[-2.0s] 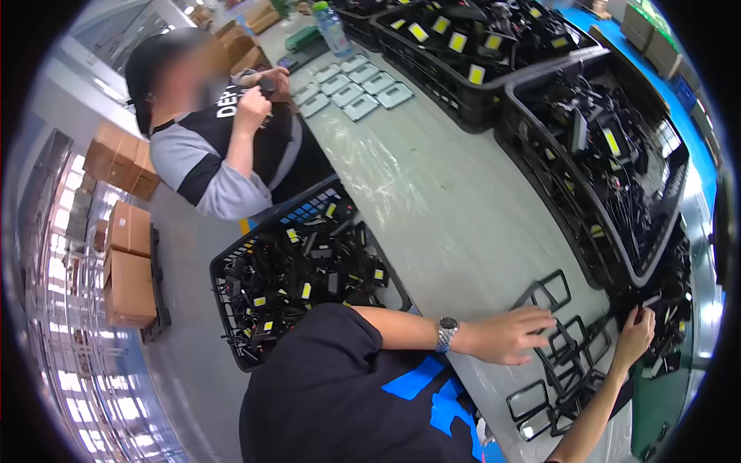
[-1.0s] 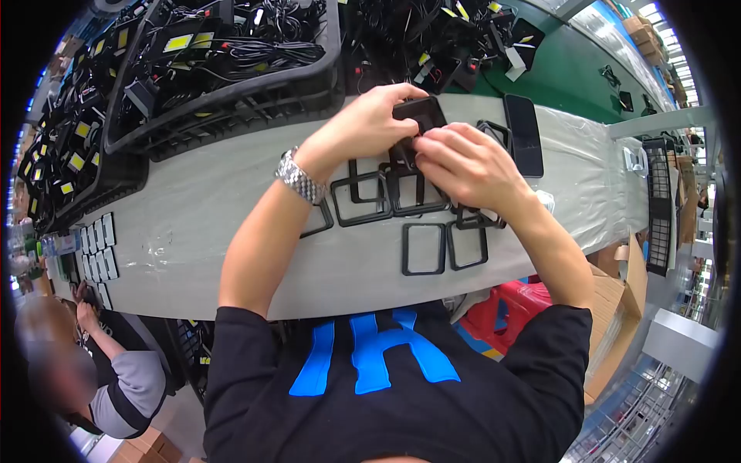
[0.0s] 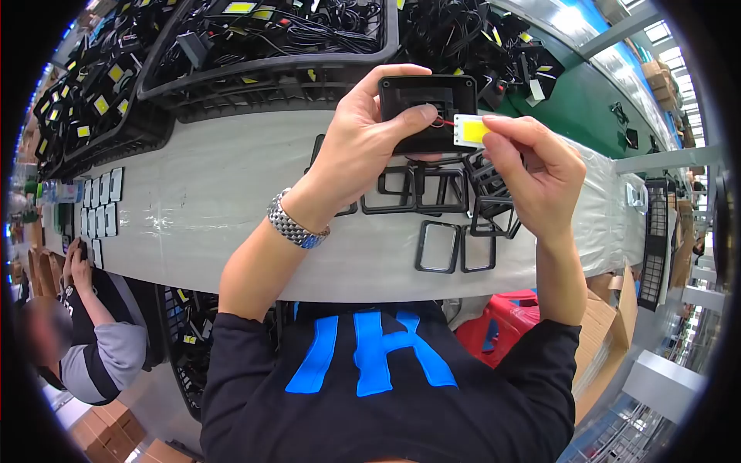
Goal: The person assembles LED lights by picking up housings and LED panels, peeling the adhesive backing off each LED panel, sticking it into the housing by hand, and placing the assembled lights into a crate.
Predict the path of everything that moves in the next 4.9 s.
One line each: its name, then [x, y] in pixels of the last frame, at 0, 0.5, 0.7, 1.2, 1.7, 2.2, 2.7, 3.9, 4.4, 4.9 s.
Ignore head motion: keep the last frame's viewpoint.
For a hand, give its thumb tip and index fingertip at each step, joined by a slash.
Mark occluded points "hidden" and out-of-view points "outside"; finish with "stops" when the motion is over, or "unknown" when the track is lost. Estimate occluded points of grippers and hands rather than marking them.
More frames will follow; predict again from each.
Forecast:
black light housing with wired LED panel: [428, 113] [435, 99] [434, 105] [434, 107] [443, 104] [460, 112] outside hidden hidden hidden
left hand: [430, 109]/[427, 74] [412, 133]/[418, 55] [408, 137]/[415, 59] [429, 116]/[426, 64] [433, 108]/[432, 58] [440, 121]/[450, 69] unknown
right hand: [487, 139]/[485, 118] [463, 113]/[465, 85] [446, 116]/[453, 91] [444, 111]/[456, 97] [465, 108]/[462, 87] [475, 115]/[469, 99] [515, 143]/[528, 88] unknown

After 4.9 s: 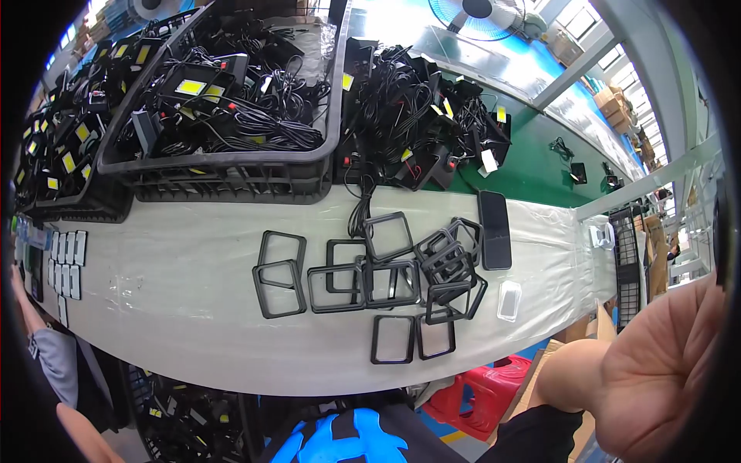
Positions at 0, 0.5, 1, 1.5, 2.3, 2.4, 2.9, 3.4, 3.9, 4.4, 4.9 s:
black light housing with wired LED panel: [415, 169] [415, 169] [415, 169] [405, 160] [374, 201] [363, 195] [387, 162] [370, 182] [376, 204] [386, 208] [389, 217]
left hand: outside outside outside [232, 404]/[194, 352] [351, 196]/[361, 172] [340, 191]/[348, 164] [361, 167]/[361, 132] [366, 175]/[357, 151] [354, 201]/[357, 167] [349, 238]/[356, 168] [363, 227]/[360, 178]

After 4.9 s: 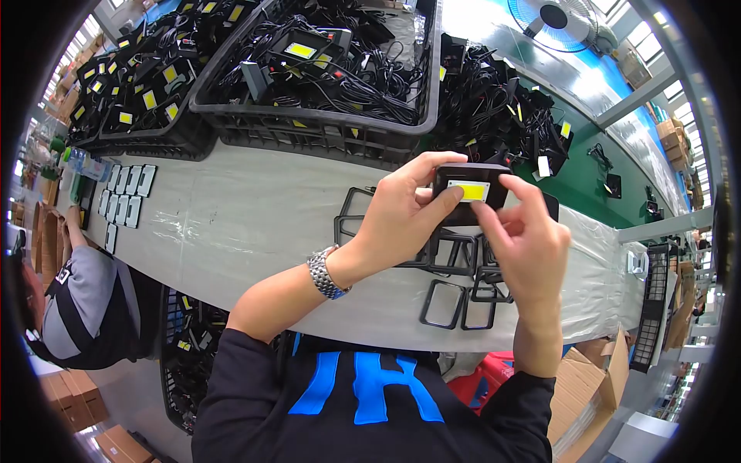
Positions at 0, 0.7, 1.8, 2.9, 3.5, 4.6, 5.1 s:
black light housing with wired LED panel: [470, 192] [506, 180] hidden hidden hidden hidden hidden
black light housing with wired LED panel: hidden hidden [471, 73] [479, 179] [477, 192] [482, 200] [494, 198]
left hand: [459, 192]/[461, 155] [499, 171]/[502, 133] [417, 175]/[431, 141] [478, 167]/[475, 150] [478, 181]/[471, 162] [473, 198]/[475, 166] [482, 201]/[486, 161]
right hand: [486, 203]/[504, 178] [520, 187]/[516, 161] [480, 76]/[482, 75] [500, 220]/[499, 205] [513, 210]/[513, 196] [506, 211]/[516, 190] [503, 198]/[499, 184]

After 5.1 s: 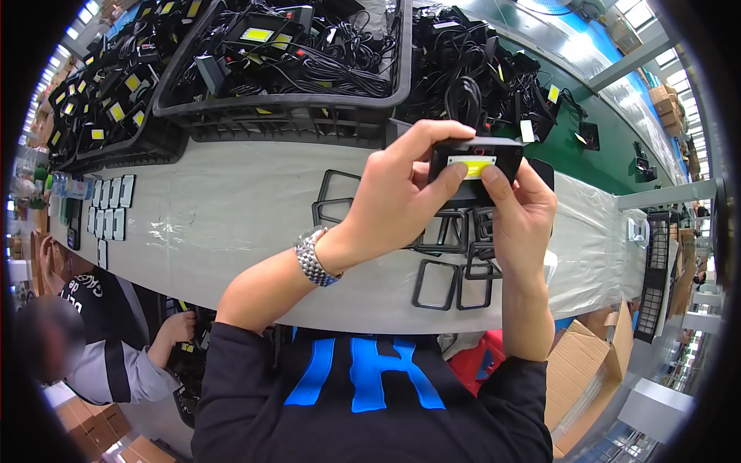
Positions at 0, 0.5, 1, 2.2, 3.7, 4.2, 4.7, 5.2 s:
black light housing with wired LED panel: [476, 171] [470, 88] [367, 1] hidden hidden hidden hidden hidden
black light housing with wired LED panel: hidden hidden hidden [383, 115] [406, 122] [432, 115] outside hidden
left hand: [462, 177]/[463, 130] [451, 87]/[462, 53] outside [371, 107]/[382, 94] [391, 129]/[387, 85] [420, 117]/[418, 72] outside [362, 81]/[366, 46]
right hand: [486, 172]/[482, 155] [441, 201]/[453, 129] [372, 129]/[406, 71] [421, 168]/[433, 167] [423, 127]/[439, 104] [449, 112]/[441, 104] [508, 191]/[499, 175] [488, 165]/[475, 122]

